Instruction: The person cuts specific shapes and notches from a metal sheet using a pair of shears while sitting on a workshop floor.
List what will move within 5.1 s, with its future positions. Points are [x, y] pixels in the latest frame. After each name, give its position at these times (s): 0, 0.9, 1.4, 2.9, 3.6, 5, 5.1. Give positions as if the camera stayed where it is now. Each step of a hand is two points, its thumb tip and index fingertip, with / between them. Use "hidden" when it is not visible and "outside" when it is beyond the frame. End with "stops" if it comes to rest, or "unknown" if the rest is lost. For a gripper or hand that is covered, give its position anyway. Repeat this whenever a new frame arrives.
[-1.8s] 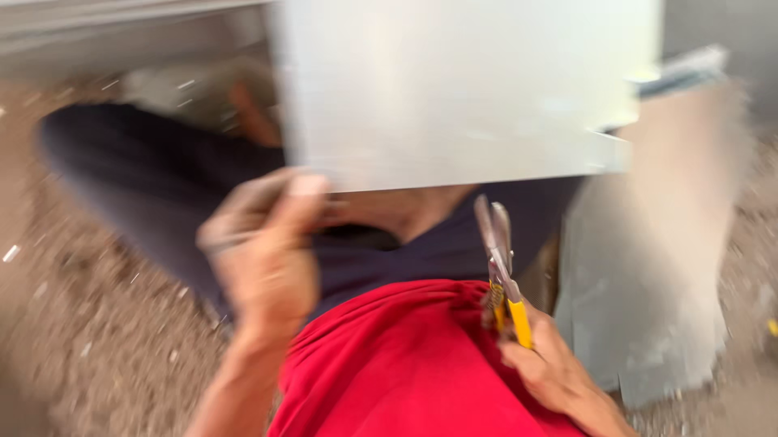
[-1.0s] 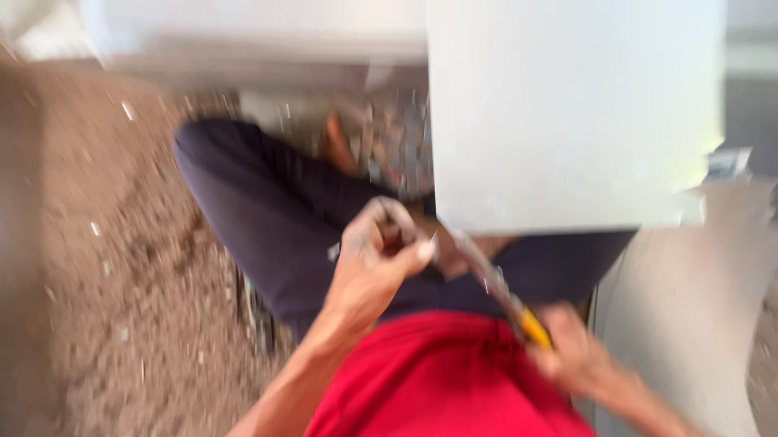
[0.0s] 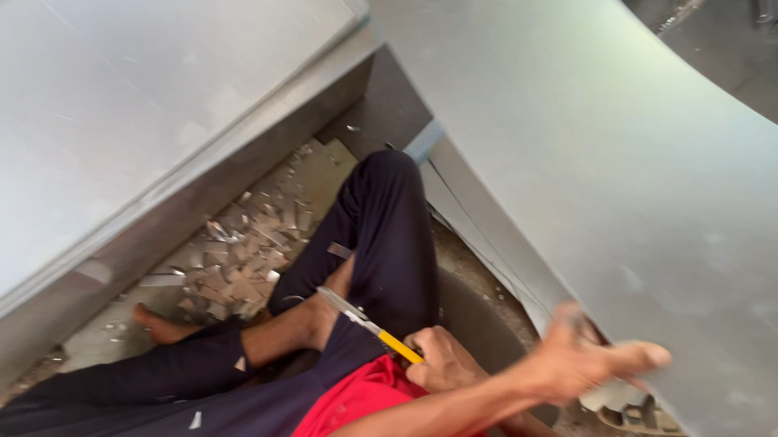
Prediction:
yellow-handled metal shears: [371, 327] [392, 308] [253, 368] [396, 304] [369, 301] [418, 261] [416, 258]
thin silver metal sheet: [608, 182] [526, 219] stops
thin silver metal sheet: [134, 103] [151, 154] [107, 254] [295, 170] [338, 177] [257, 239] [257, 240]
left hand: [660, 365]/[626, 339] [114, 336]/[69, 325] outside [223, 307]/[227, 288] [266, 283]/[268, 280] [367, 221]/[370, 212] [363, 218]/[368, 210]
right hand: [416, 365]/[415, 348] [433, 343]/[417, 338] [302, 385]/[279, 373] [424, 353]/[410, 330] [388, 362]/[376, 352] [427, 322]/[421, 319] [424, 319]/[419, 318]

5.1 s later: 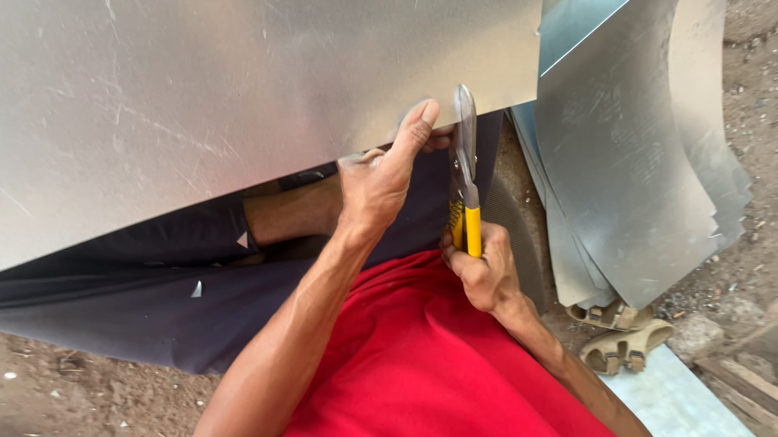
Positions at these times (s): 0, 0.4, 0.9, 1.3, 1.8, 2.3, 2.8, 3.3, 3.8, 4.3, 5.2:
yellow-handled metal shears: [466, 182] [433, 274] [324, 249] [346, 247] [382, 244] [382, 236] [366, 228] [425, 248] [426, 241] [507, 229] [447, 154]
thin silver metal sheet: [255, 97] [199, 127] [125, 140] [154, 141] [185, 117] [165, 97] [149, 91] [134, 93] [121, 57] [43, 37] [199, 53]
left hand: [430, 115]/[432, 103] [188, 193]/[192, 204] [178, 264]/[187, 260] [199, 267]/[209, 265] [251, 266]/[253, 267] [273, 261]/[274, 259] [267, 260]/[266, 258] [217, 237]/[215, 236] [246, 237]/[253, 219] [204, 166]/[198, 136] [419, 107]/[414, 93]
right hand: [457, 257]/[447, 251] [464, 336]/[439, 304] [372, 325]/[333, 271] [387, 308]/[379, 290] [434, 295]/[434, 286] [437, 281]/[429, 277] [411, 263]/[405, 255] [462, 296]/[459, 283] [457, 289]/[460, 279] [468, 281]/[465, 270] [433, 235]/[420, 216]

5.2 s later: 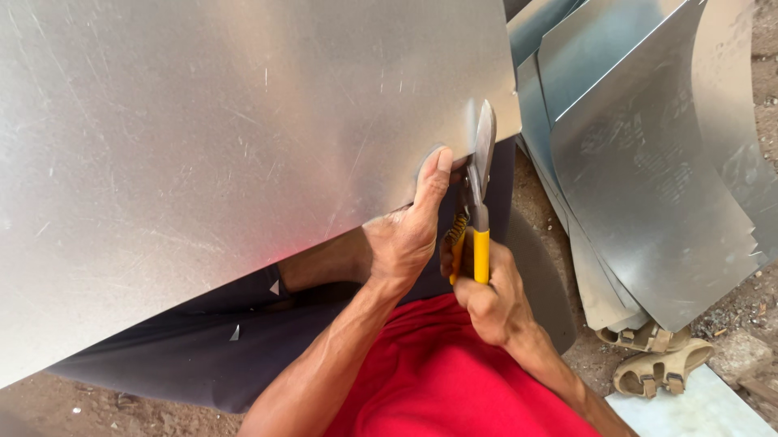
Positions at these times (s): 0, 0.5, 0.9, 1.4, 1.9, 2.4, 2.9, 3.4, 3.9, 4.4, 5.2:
yellow-handled metal shears: [477, 204] [470, 245] [442, 248] [442, 243] [449, 278] [475, 258] [473, 254] [470, 258] [468, 254] [471, 248] [466, 247]
thin silver metal sheet: [243, 134] [211, 142] [187, 162] [188, 176] [133, 197] [158, 166] [103, 137] [22, 115] outside [25, 132] [4, 121]
left hand: [446, 166]/[441, 150] [402, 170]/[394, 153] [394, 207]/[379, 189] [396, 214]/[383, 197] [381, 253]/[365, 226] [249, 236]/[229, 216] [273, 238]/[242, 205] [269, 191]/[235, 152] [230, 182]/[226, 167] [249, 220]/[221, 226] [249, 209]/[202, 207]
right hand: [464, 286]/[451, 266] [475, 328]/[446, 291] [444, 337]/[425, 277] [440, 312]/[435, 308] [468, 341]/[462, 330] [488, 325]/[487, 316] [487, 315]/[484, 308] [484, 316]/[481, 312] [485, 312]/[479, 307] [488, 308]/[482, 302] [486, 307]/[477, 300]

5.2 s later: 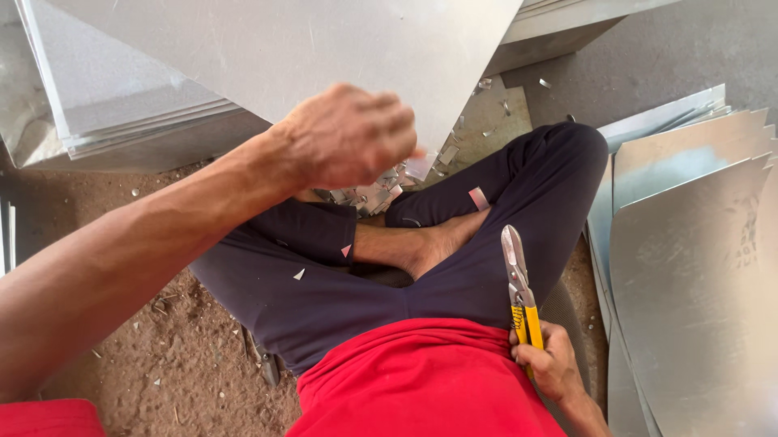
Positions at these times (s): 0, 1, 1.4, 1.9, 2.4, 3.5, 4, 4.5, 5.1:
yellow-handled metal shears: [520, 291] [480, 226] [501, 242] [520, 275] [407, 236] [475, 236] [490, 237] [490, 241] [502, 265]
thin silver metal sheet: [334, 51] [369, 94] [368, 90] [368, 90] [344, 80] [330, 119] [361, 136] [360, 139] [331, 118]
left hand: [416, 157]/[383, 147] [386, 189]/[359, 183] [401, 214]/[377, 205] [430, 194]/[443, 173] [296, 197]/[291, 170] [390, 182]/[394, 180] [468, 180]/[471, 179] [467, 181]/[469, 182] [487, 177]/[472, 181]
right hand: [521, 350]/[514, 345] [524, 286]/[500, 261] [545, 282]/[538, 276] [549, 318]/[545, 302] [424, 300]/[409, 286] [488, 302]/[468, 283] [472, 305]/[466, 258] [474, 304]/[468, 281] [509, 301]/[511, 293]

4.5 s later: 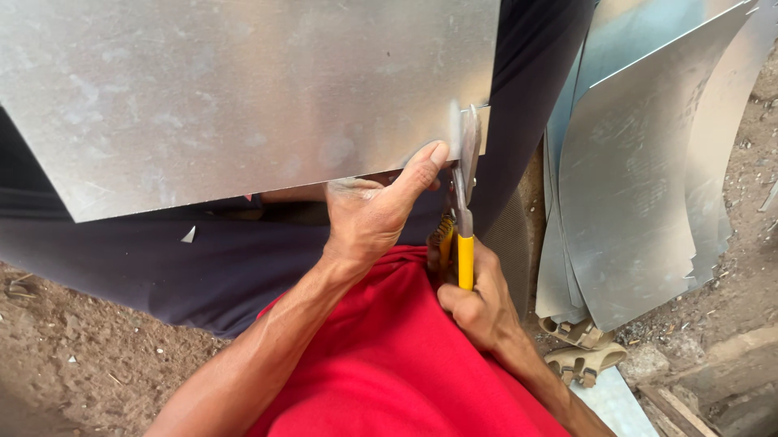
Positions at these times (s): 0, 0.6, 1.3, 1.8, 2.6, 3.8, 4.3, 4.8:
yellow-handled metal shears: [462, 206] [474, 225] [499, 214] [494, 206] [471, 212] [299, 252] [459, 237] [445, 249]
thin silver metal sheet: [249, 91] [183, 60] [276, 50] [307, 71] [338, 69] [189, 60] [289, 48] [249, 70]
left hand: [438, 154]/[437, 148] [474, 162]/[448, 164] [389, 159]/[392, 136] [480, 147]/[477, 135] [445, 154]/[444, 145] [167, 282]/[126, 217] [356, 220]/[355, 209] [31, 205]/[38, 198]
right hand: [449, 294]/[438, 260] [484, 269]/[485, 258] [470, 294]/[457, 265] [461, 284]/[451, 258] [441, 301]/[426, 281] [350, 320]/[343, 294] [465, 295]/[463, 278] [468, 296]/[468, 283]

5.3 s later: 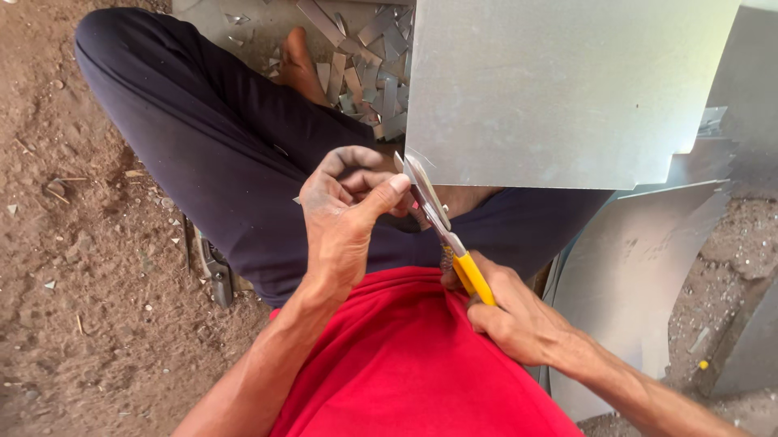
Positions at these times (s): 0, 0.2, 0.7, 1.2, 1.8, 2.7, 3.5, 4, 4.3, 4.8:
yellow-handled metal shears: [447, 235] [454, 232] [494, 277] [470, 266] [481, 275] [411, 192] [427, 164] [500, 249] [503, 218] [488, 209]
thin silver metal sheet: [559, 91] [571, 95] [602, 44] [745, 292] [614, 246] stops
thin silver metal sheet: hidden hidden outside outside outside outside outside outside [606, 22] [608, 47]
left hand: [398, 179]/[377, 159] [408, 184]/[366, 170] [519, 53]/[519, 7] [665, 419]/[643, 337] outside [210, 150]/[204, 133] [61, 108]/[106, 111] [511, 104]/[504, 126] [439, 112]/[443, 101] [483, 126]/[487, 118]
right hand: [476, 311]/[456, 283] [482, 299]/[468, 281] [517, 324]/[505, 300] [474, 317]/[481, 295] [488, 323]/[485, 303] [456, 260]/[424, 230] [479, 201]/[468, 191] [498, 302]/[498, 297] [509, 289]/[481, 263] [465, 281]/[451, 249]

